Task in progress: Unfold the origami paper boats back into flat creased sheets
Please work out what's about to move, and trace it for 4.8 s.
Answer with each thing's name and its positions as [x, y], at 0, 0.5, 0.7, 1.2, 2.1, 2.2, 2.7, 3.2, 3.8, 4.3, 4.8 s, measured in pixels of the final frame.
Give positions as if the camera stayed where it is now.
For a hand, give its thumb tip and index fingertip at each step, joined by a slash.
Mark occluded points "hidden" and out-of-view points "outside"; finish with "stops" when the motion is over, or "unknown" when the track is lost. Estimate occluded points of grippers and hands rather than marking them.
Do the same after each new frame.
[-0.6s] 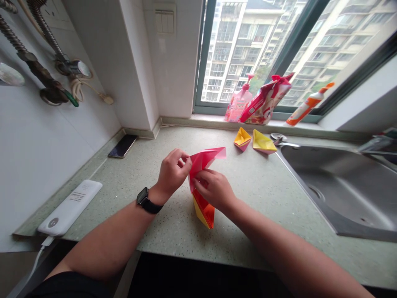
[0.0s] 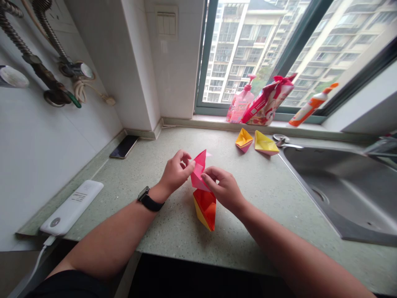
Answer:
pink origami paper: [200, 171] [200, 162] [199, 159] [198, 154] [198, 151] [200, 151] [200, 148] [210, 166] [203, 167] stops
left hand: [194, 163]/[190, 163] [189, 162]/[188, 156] [189, 161]/[187, 155] [187, 155]/[182, 151] [187, 150]/[182, 150] [187, 150]/[183, 150] [187, 150]/[183, 147] [196, 162]/[194, 155] [198, 165]/[196, 160] [194, 156]/[191, 158] [193, 155]/[191, 158]
right hand: [202, 176]/[202, 182] [202, 180]/[207, 187] [205, 178]/[209, 185] [219, 166]/[219, 174] [221, 159]/[224, 158] [225, 158]/[227, 154] [205, 141]/[204, 137] [224, 141]/[222, 144] [221, 157]/[216, 149] [216, 164]/[215, 157] [212, 168]/[207, 153]

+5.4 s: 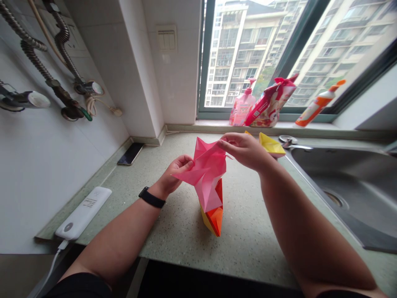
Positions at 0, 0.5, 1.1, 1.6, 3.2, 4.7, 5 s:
pink origami paper: [207, 170] [209, 167] [208, 161] [204, 155] [166, 169] [171, 174] [172, 174]
left hand: [195, 162]/[193, 163] [179, 147]/[184, 152] [191, 163]/[190, 164] [176, 148]/[174, 152] [153, 181]/[158, 172] [179, 183]/[176, 167] unknown
right hand: [215, 143]/[220, 151] [215, 149]/[216, 149] [218, 144]/[222, 147] [220, 141]/[225, 141] [181, 174]/[174, 175] [180, 168]/[173, 165] [177, 167]/[172, 166]

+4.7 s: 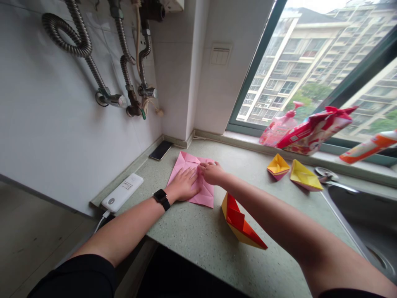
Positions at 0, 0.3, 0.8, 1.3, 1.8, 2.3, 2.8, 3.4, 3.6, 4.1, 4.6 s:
pink origami paper: [194, 178] [192, 177] [191, 175] [197, 176] [199, 175] [211, 200] [199, 203] [189, 190] [190, 191] stops
right hand: [203, 175]/[196, 169] [201, 173]/[195, 170] [205, 164]/[198, 158] [208, 159]/[205, 159] [209, 159]/[205, 159] [211, 161]/[214, 162] [206, 164]/[214, 163] [209, 168]/[208, 169] [208, 167]/[206, 168] [196, 159]/[192, 155] [183, 178]/[190, 171]

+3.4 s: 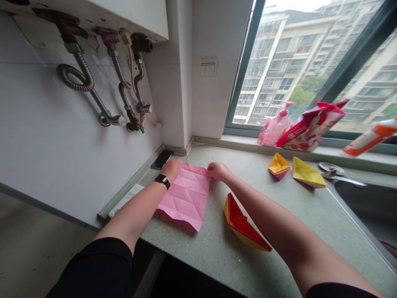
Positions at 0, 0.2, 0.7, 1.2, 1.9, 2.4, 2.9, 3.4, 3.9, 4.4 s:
pink origami paper: [186, 195] [187, 197] [189, 200] [182, 176] stops
left hand: [180, 163]/[180, 166] [186, 171]/[188, 166] [194, 182]/[192, 171] [189, 179]/[191, 170] [185, 175]/[185, 166] [189, 183]/[191, 174] [181, 220]/[185, 202] [198, 217]/[202, 201] [194, 201]/[196, 190] [193, 203]/[198, 197]
right hand: [209, 173]/[208, 174] [208, 172]/[207, 174] [194, 165]/[190, 162] [183, 185]/[191, 177] [190, 181]/[201, 174] [182, 217]/[191, 199] [182, 222]/[189, 201] [256, 202]/[247, 195] [251, 208]/[242, 205] [250, 212]/[243, 206]

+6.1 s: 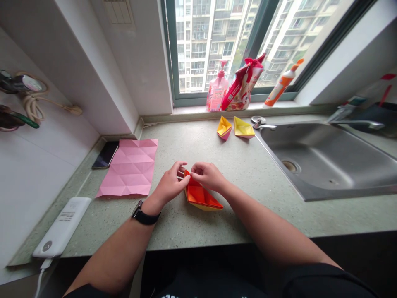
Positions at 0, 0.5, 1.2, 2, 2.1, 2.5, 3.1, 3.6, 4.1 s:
orange paper boat: [198, 191] [200, 193] [196, 188] [220, 151] [224, 147] [187, 164] [189, 164] [192, 164] [183, 164]
large yellow and red nested paper boats: [201, 199] [203, 199] [198, 196] [206, 197] [209, 201] [206, 201] stops
left hand: [188, 177]/[188, 166] [192, 178]/[190, 168] [190, 174]/[188, 164] [192, 180]/[196, 175] [196, 181]/[197, 173] [195, 174]/[185, 156] [184, 164]/[180, 154] [188, 168]/[182, 153] [177, 162]/[174, 151]
right hand: [191, 175]/[193, 177] [191, 175]/[198, 181] [191, 182]/[195, 189] [228, 149]/[226, 155] [228, 149]/[227, 154] [193, 169]/[189, 170] [190, 156]/[189, 157] [184, 150]/[184, 152] [184, 151]/[189, 153]

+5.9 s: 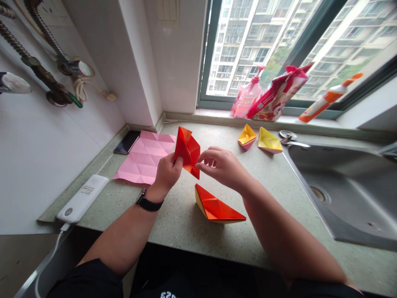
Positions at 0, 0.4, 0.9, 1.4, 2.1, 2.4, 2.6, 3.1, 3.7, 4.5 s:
orange paper boat: [188, 151] [187, 151] [185, 149] [182, 147] [183, 151] [182, 152] [182, 152] [189, 154] [195, 155] [199, 156]
left hand: [181, 157]/[178, 166] [180, 156]/[176, 166] [182, 155]/[180, 164] [187, 157]/[186, 166] [190, 161]/[189, 168] [191, 162]/[191, 167] [191, 162]/[191, 167] [183, 159]/[186, 164] [192, 162]/[196, 169] [192, 164]/[195, 176]
right hand: [196, 165]/[200, 167] [195, 169]/[198, 172] [199, 164]/[200, 168] [196, 162]/[197, 166] [191, 169]/[193, 172] [192, 170]/[193, 173] [192, 170]/[194, 173] [197, 159]/[201, 160] [198, 158]/[205, 158] [200, 158]/[206, 161]

